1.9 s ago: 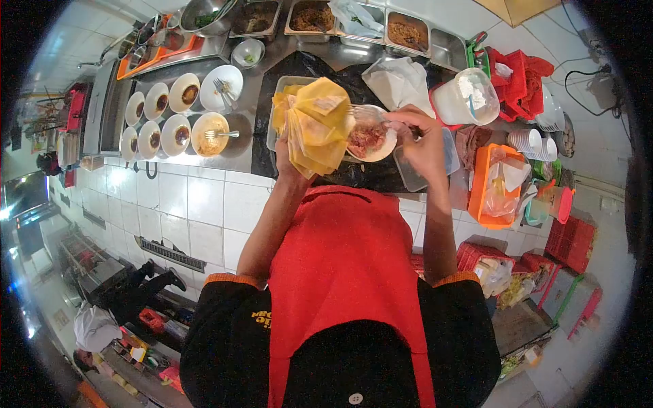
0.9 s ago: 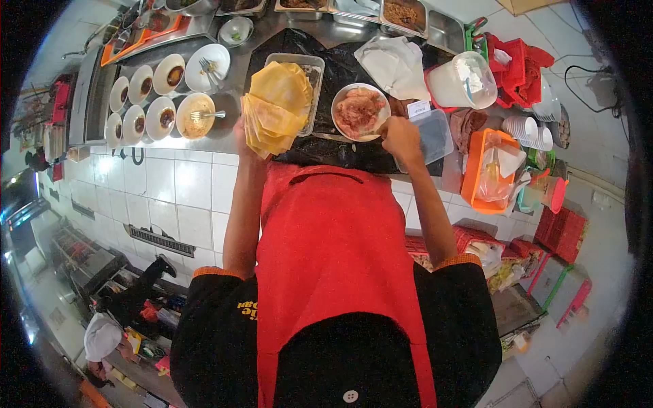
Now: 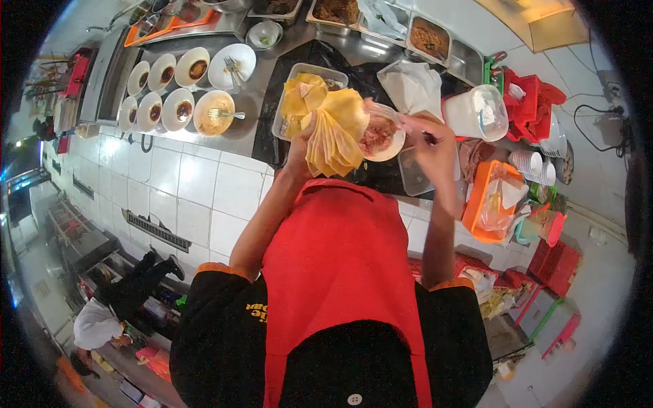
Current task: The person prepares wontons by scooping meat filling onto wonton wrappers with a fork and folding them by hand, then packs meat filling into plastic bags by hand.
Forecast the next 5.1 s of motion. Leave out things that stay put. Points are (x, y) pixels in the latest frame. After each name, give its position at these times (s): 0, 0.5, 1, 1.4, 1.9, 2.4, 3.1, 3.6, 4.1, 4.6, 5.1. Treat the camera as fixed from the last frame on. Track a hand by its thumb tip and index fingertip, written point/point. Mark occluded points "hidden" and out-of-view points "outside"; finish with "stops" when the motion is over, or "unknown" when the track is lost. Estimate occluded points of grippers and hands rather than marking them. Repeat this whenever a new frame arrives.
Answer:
stack of yellow wonton wrappers: (337, 129) (337, 121) (339, 120) (354, 130) (296, 108) (301, 127) (330, 133) (332, 117) (336, 118) (341, 125) (326, 119)
metal fork: (390, 114) (390, 120) (374, 112) (392, 114) (384, 138) (391, 143) (404, 128) (409, 119) (336, 171) (393, 111) (381, 117)
left hand: (311, 113)/(338, 111) (305, 108)/(332, 104) (304, 104)/(337, 97) (323, 111)/(349, 112) (260, 106)/(286, 95) (270, 119)/(296, 112) (300, 120)/(327, 118) (298, 107)/(330, 101) (305, 103)/(338, 99) (303, 112)/(336, 107) (292, 103)/(328, 97)
right hand: (410, 132)/(398, 119) (414, 130)/(404, 120) (401, 133)/(385, 119) (393, 135)/(396, 125) (391, 145)/(387, 129) (396, 153)/(395, 147) (416, 141)/(411, 129) (411, 132)/(411, 123) (363, 179)/(351, 164) (413, 128)/(400, 113) (392, 132)/(392, 119)

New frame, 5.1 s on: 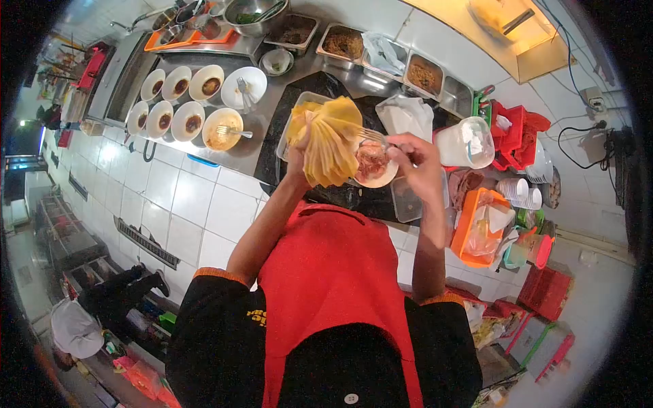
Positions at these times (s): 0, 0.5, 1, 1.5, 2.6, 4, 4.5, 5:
stack of yellow wonton wrappers: (332, 139) (317, 144) (287, 134) (239, 200) (229, 331) (202, 321) (239, 349) (255, 356)
left hand: (304, 122)/(335, 120) (332, 138)/(330, 131) (255, 132)/(266, 121) (241, 213)/(249, 202) (220, 336)/(223, 323) (192, 330)/(185, 311) (230, 356)/(228, 343) (240, 360)/(244, 349)
right hand: (388, 152)/(389, 141) (334, 159)/(335, 140) (316, 130)/(315, 116) (276, 220)/(274, 200) (232, 281)/(236, 278) (284, 277)/(288, 271) (282, 286)/(287, 282) (294, 281)/(300, 278)

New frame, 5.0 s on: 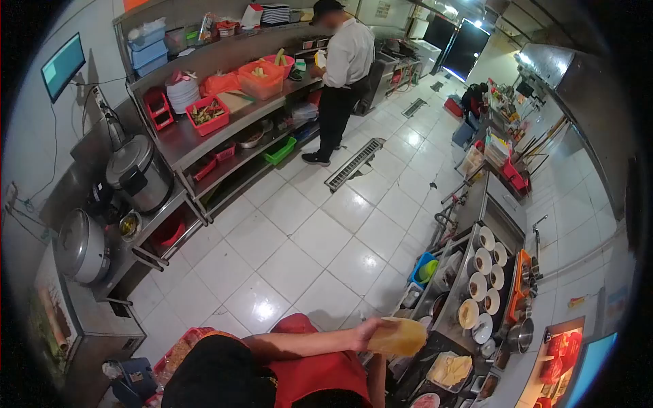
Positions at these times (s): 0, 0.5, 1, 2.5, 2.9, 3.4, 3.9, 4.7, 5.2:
stack of yellow wonton wrappers: (398, 337) (382, 317) (357, 302) (375, 319) (386, 329) (409, 335) (435, 354) (435, 383) (437, 381)
metal fork: hidden hidden hidden hidden hidden hidden (432, 397) outside outside
left hand: (398, 320)/(405, 328) (368, 338)/(384, 311) (354, 292)/(364, 296) (366, 327)/(383, 317) (377, 328)/(395, 333) (402, 340)/(408, 339) (444, 349)/(438, 352) (443, 382)/(435, 382) (444, 379)/(437, 380)
right hand: (368, 349)/(365, 353) (352, 330)/(350, 334) (327, 309)/(327, 313) (328, 304)/(327, 310) (337, 308)/(336, 313) (377, 335)/(374, 339) (428, 404)/(429, 401) outside outside

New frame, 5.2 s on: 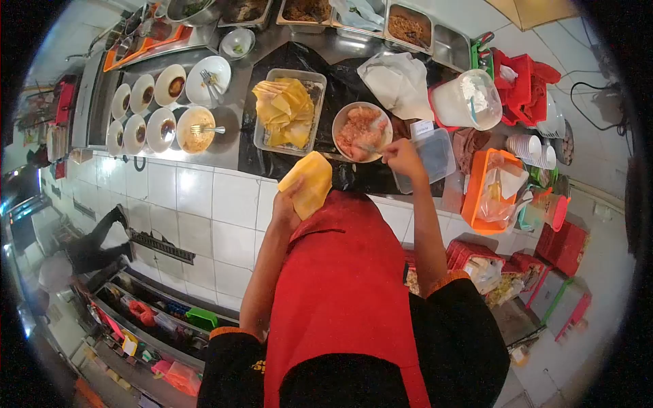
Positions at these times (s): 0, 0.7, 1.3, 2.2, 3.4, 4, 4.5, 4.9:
stack of yellow wonton wrappers: (307, 184) (297, 178) (296, 161) (326, 137) (277, 140) (280, 157) (296, 150) (336, 138)
metal fork: (373, 149) (369, 123) (366, 132) (374, 121) (368, 130) (351, 124) (377, 130) (368, 124)
left hand: (301, 178)/(308, 172) (288, 173)/(297, 166) (281, 156)/(296, 148) (314, 139)/(322, 122) (250, 139)/(274, 125) (254, 153)/(277, 141) (277, 145)/(297, 138) (316, 132)/(334, 124)
right hand: (389, 154)/(384, 151) (379, 131)/(376, 126) (372, 141)/(370, 134) (400, 129)/(383, 120) (376, 136)/(373, 131) (360, 126)/(361, 125) (388, 139)/(381, 133) (391, 135)/(381, 126)

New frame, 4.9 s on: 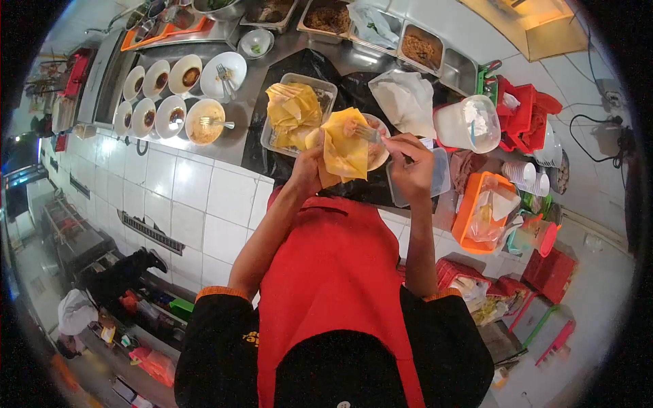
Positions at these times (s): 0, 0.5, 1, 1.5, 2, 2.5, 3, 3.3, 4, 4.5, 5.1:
stack of yellow wonton wrappers: (342, 146) (334, 132) (325, 127) (327, 127) (345, 138) (329, 130) (301, 146) (289, 154) (285, 154) (328, 149) (323, 146)
metal fork: (373, 137) (386, 139) (393, 136) (368, 134) (376, 130) (318, 162) (367, 136) (363, 135) (356, 139) (355, 132) (363, 128)
left hand: (324, 138)/(341, 133) (316, 127)/(331, 114) (302, 126)/(318, 117) (296, 125)/(326, 113) (319, 132)/(340, 124) (304, 121)/(328, 114) unknown
right hand: (393, 149)/(386, 140) (397, 147)/(391, 137) (404, 148)/(395, 133) (380, 148)/(368, 130) (362, 146)/(366, 138) (335, 169)/(334, 158) (374, 140)/(378, 141) (372, 137)/(374, 140) (365, 146)/(365, 142) (375, 142)/(367, 132) (386, 142)/(371, 134)

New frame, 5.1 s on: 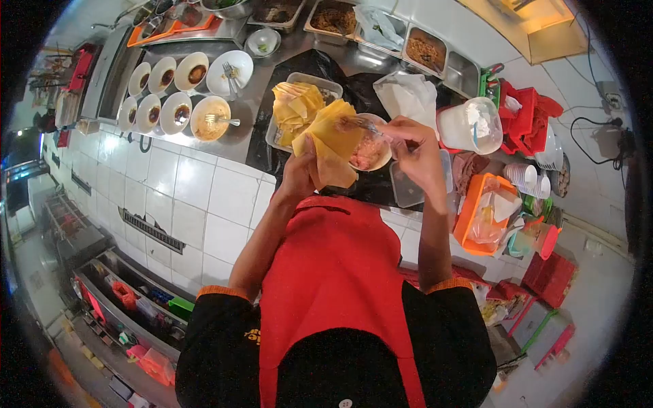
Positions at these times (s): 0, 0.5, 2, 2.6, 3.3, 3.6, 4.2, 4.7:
stack of yellow wonton wrappers: (330, 143) (327, 148) (289, 149) (287, 149) (296, 152) (327, 147) (321, 144) (326, 143)
metal fork: (369, 125) (368, 135) (363, 135) (360, 134) (368, 140) (357, 132) stops
left hand: (307, 138)/(326, 129) (301, 138)/(326, 131) (262, 144)/(285, 134) (262, 144)/(285, 133) (271, 148)/(292, 138) (298, 138)/(324, 133) (299, 147)/(310, 134) (303, 138)/(319, 128)
right hand: (391, 140)/(377, 131) (365, 148)/(363, 137) (372, 138)/(375, 137) (369, 140)/(370, 142) (374, 152)/(365, 142) (374, 146)/(366, 133) (385, 148)/(371, 137) (365, 143)/(361, 134)

